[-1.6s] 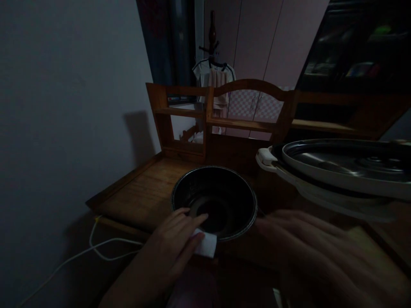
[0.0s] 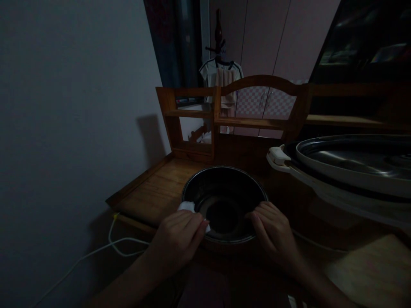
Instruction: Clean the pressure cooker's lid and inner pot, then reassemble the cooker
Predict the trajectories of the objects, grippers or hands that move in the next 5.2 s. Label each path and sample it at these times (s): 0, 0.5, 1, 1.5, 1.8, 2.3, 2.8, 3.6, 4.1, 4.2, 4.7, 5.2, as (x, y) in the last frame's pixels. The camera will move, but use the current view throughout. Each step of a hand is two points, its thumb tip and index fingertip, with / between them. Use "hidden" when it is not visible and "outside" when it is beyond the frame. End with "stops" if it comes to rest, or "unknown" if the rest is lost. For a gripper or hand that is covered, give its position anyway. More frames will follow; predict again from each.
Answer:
white cleaning wipe: (191, 212) (203, 222) (190, 196) (186, 204) (180, 171) (200, 173) (194, 182) (204, 173) (190, 192) (193, 175) (205, 174) (200, 176)
left hand: (203, 222)/(200, 233) (213, 225)/(207, 237) (188, 199)/(190, 205) (190, 209)/(189, 213) (174, 159)/(179, 169) (197, 185)/(206, 185) (200, 192)/(187, 200) (202, 187)/(208, 187) (202, 180)/(188, 187) (199, 159)/(194, 173) (202, 181)/(208, 184) (200, 184)/(197, 188)

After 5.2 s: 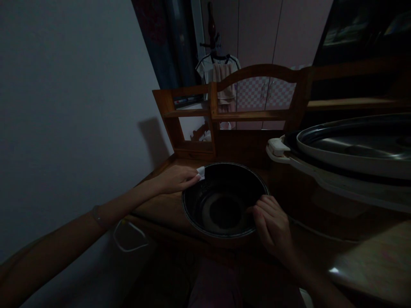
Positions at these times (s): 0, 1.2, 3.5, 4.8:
white cleaning wipe: (200, 174) (196, 156) hidden (201, 176)
left hand: (200, 181)/(199, 186) (205, 172)/(200, 153) unknown

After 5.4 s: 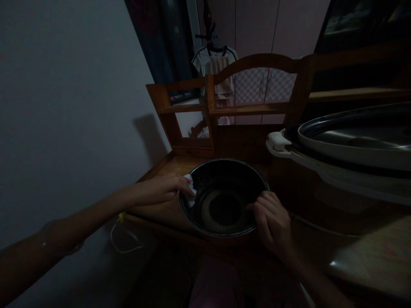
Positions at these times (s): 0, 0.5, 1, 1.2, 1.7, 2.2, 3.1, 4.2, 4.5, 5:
white cleaning wipe: (190, 189) (171, 146) (188, 188) (201, 226) (205, 216) (186, 149) (199, 189) (193, 157) (201, 172) (216, 170)
left hand: (180, 193)/(200, 203) (168, 162)/(181, 140) (178, 199)/(198, 210) (180, 217)/(209, 226) (187, 226)/(212, 195) (173, 183)/(195, 151) (195, 197)/(199, 168) (189, 189)/(187, 174) (189, 191)/(189, 176) (189, 193)/(189, 176)
right hand: (257, 208)/(252, 218) (256, 207)/(249, 216) (256, 207)/(251, 218) (257, 208)/(251, 217) (257, 207)/(252, 218) (258, 208)/(252, 218) (257, 206)/(247, 214) (209, 165)/(200, 163) (208, 178)/(200, 177) (224, 175)/(219, 176)

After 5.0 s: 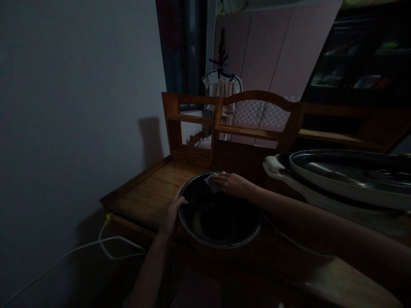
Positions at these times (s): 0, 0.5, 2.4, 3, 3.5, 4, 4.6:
white cleaning wipe: (215, 181) (238, 181) (245, 214) (231, 179) (252, 207) (210, 175) (239, 182)
right hand: (222, 187)/(216, 187) (238, 194)/(239, 201) (257, 197)/(247, 208) (237, 184)/(226, 185) (259, 206)/(258, 209) (220, 183)/(212, 182) (242, 200)/(246, 202)

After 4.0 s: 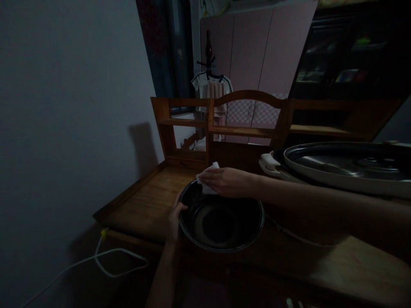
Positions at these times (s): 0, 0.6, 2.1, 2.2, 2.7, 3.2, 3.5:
black-lined inner pot: (221, 215) (222, 215) (216, 218) (214, 214) (219, 217) (232, 223) (231, 231)
white cleaning wipe: (208, 178) (237, 183) (236, 262) (237, 256) (240, 250) (244, 258) (273, 241)
left hand: (187, 203)/(189, 189) (189, 204)/(192, 189) (170, 226)/(166, 207) (172, 225)/(164, 204) (194, 231)/(182, 203) (217, 247)/(207, 211) (220, 261)/(210, 232)
right hand: (218, 186)/(211, 185) (242, 201)/(246, 201) (248, 283)/(227, 270) (247, 275)/(230, 260) (246, 256)/(234, 247) (259, 271)/(241, 256) (278, 253)/(262, 230)

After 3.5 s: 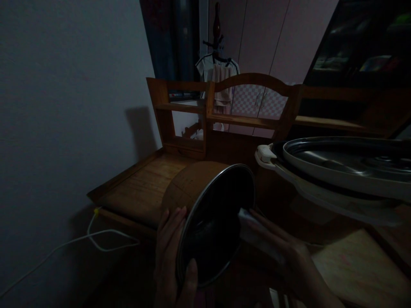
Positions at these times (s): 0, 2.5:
white cleaning wipe: (257, 234) (199, 279)
left hand: (194, 250)/(183, 221) (181, 261)/(158, 235)
right hand: (261, 247)/(246, 223) (198, 264)/(187, 242)

